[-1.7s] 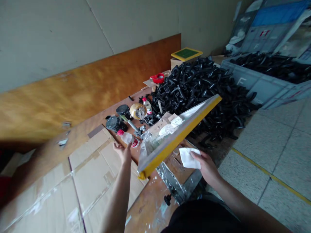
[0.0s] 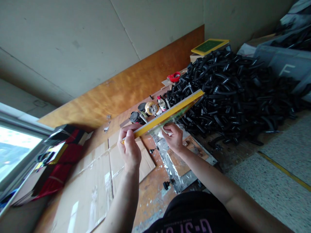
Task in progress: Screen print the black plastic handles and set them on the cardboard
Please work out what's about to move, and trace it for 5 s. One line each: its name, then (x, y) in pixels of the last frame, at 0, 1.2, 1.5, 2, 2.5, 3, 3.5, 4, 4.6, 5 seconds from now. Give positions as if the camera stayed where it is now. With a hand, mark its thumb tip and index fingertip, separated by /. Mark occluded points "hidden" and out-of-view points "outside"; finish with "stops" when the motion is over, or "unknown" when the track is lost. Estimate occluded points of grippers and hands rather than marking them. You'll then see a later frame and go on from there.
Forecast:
yellow-edged screen printing frame: (164, 118) (171, 129) (175, 137) (176, 143) (178, 148) stops
white tissue: (162, 133) (168, 144) (174, 164) hidden hidden hidden hidden hidden hidden hidden
small wooden squeegee: (173, 117) (173, 117) (173, 117) (173, 117) (179, 127) (177, 127) (161, 128) (160, 137) (167, 125) (167, 125)
left hand: (128, 133)/(138, 130) (138, 146)/(147, 141) (149, 160)/(154, 152) (159, 175)/(164, 164) (167, 187)/(172, 176) stops
right hand: (163, 130)/(163, 132) (169, 137)/(170, 137) (174, 158)/(175, 157) (210, 132)/(207, 130) (177, 123)/(180, 121) (176, 126)/(181, 124) (170, 131)/(171, 127) (169, 140)/(169, 139) (175, 126)/(176, 124) (175, 126)/(171, 121)

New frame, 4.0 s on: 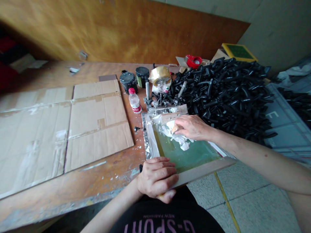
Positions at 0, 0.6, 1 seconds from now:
small wooden squeegee: (175, 128) (187, 117) (181, 115)
right hand: (176, 132)/(177, 131) (188, 121)/(189, 118) (183, 118)/(180, 110)

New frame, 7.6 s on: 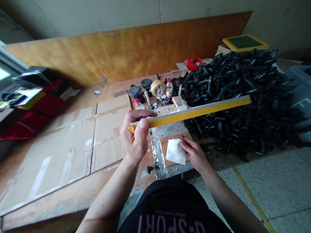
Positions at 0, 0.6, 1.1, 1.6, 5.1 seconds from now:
yellow-edged screen printing frame: (189, 113) (189, 109) (189, 109) (189, 109) (188, 132)
left hand: (142, 122)/(150, 114) (171, 157)/(172, 149) (162, 137)/(160, 142) (169, 151)/(168, 145) (161, 168)/(158, 150)
right hand: (180, 143)/(178, 142) (179, 142)/(178, 141) (176, 150)/(176, 133) (175, 145)/(171, 141) (178, 144)/(176, 139)

